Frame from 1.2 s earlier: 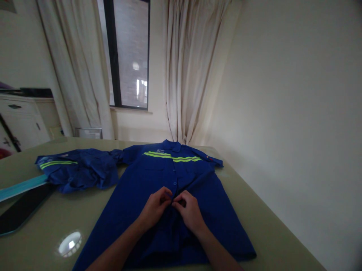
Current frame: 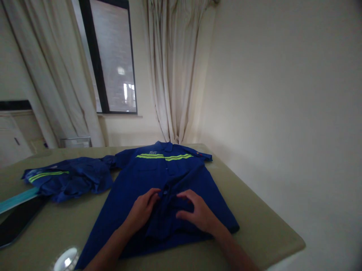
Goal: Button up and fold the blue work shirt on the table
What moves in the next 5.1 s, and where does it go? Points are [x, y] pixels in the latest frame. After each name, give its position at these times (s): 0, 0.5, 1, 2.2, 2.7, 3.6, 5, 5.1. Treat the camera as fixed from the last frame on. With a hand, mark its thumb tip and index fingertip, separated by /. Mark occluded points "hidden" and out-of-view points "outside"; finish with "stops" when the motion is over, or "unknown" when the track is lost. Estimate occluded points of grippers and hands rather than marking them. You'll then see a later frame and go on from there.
blue work shirt with yellow stripes: [164, 184] [163, 188] [166, 193] [165, 181] [164, 183] [168, 185] stops
left hand: [159, 199]/[162, 195] [147, 227]/[151, 225] [162, 233]/[161, 242] [169, 205]/[176, 199] [169, 201]/[169, 194] [168, 190]/[170, 190] stops
right hand: [179, 212]/[178, 198] [199, 232]/[193, 226] [203, 236]/[208, 242] unknown

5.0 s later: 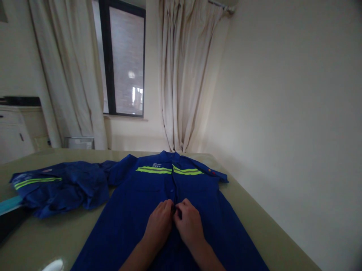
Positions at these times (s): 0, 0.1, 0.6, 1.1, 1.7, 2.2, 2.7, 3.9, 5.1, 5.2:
blue work shirt with yellow stripes: [171, 202] [171, 202] [171, 201] [171, 202] [171, 203] [171, 203] [171, 205] [172, 214] stops
left hand: [168, 210]/[173, 213] [168, 210]/[173, 213] [169, 210]/[175, 212] [170, 206]/[172, 207] [173, 208]/[172, 208] [169, 210]/[173, 211] [169, 212]/[174, 212] [169, 216]/[169, 218] [170, 205]/[171, 206] [171, 205]/[172, 204]
right hand: [178, 211]/[173, 212] [179, 212]/[173, 213] [177, 207]/[172, 211] [175, 209]/[173, 210] [177, 212]/[173, 211] [177, 212]/[175, 212] [178, 208]/[176, 209] [174, 201]/[175, 203] [178, 205]/[177, 205] [178, 204]/[178, 206]

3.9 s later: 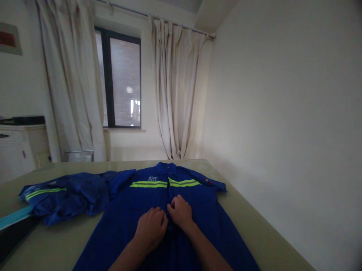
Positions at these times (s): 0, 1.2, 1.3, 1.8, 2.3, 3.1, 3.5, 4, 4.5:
left hand: [164, 217]/[165, 221] [167, 208]/[167, 209] [167, 208]/[168, 208] [167, 209]/[167, 208] [167, 207]/[170, 209] [166, 205]/[170, 208] [166, 204]/[169, 208] stops

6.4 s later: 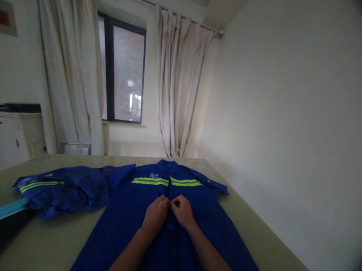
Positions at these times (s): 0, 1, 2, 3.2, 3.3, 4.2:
left hand: [166, 203]/[169, 206] [168, 223]/[171, 207] [167, 197]/[169, 198] stops
right hand: [173, 202]/[171, 205] [173, 196]/[171, 195] [174, 195]/[173, 196] [173, 196]/[172, 196] [174, 194]/[172, 196] [174, 197]/[173, 198]

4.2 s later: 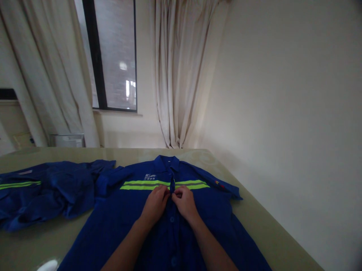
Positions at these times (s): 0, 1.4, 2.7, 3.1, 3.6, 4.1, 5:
blue work shirt with yellow stripes: [170, 221] [170, 219] [169, 221] [169, 225] [169, 230] [170, 222] [170, 222]
left hand: [167, 194]/[169, 196] [167, 193]/[170, 195] [166, 194]/[170, 194] [164, 195]/[168, 187] [167, 207]/[167, 197] [167, 189]/[170, 185] [167, 185]/[169, 185]
right hand: [174, 194]/[173, 195] [172, 193]/[171, 192] [172, 191]/[171, 193] [173, 193]/[169, 190] [173, 187]/[172, 190] [177, 182]/[175, 183] [174, 184]/[171, 184]

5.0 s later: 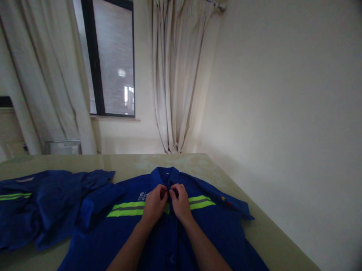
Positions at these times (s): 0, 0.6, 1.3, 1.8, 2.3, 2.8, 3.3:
blue work shirt with yellow stripes: [168, 232] [169, 233] [169, 232] [168, 232] [168, 238] [167, 253] [169, 253]
left hand: [165, 192]/[166, 192] [164, 192]/[168, 192] [165, 191]/[168, 191] [166, 192]/[167, 194] [158, 190]/[162, 187] [184, 265]/[175, 228] outside/[192, 235]
right hand: [172, 191]/[169, 191] [171, 194]/[166, 191] [171, 192]/[169, 194] [172, 189]/[170, 191] [167, 196]/[160, 189] [164, 193]/[164, 183] [160, 209]/[164, 193]

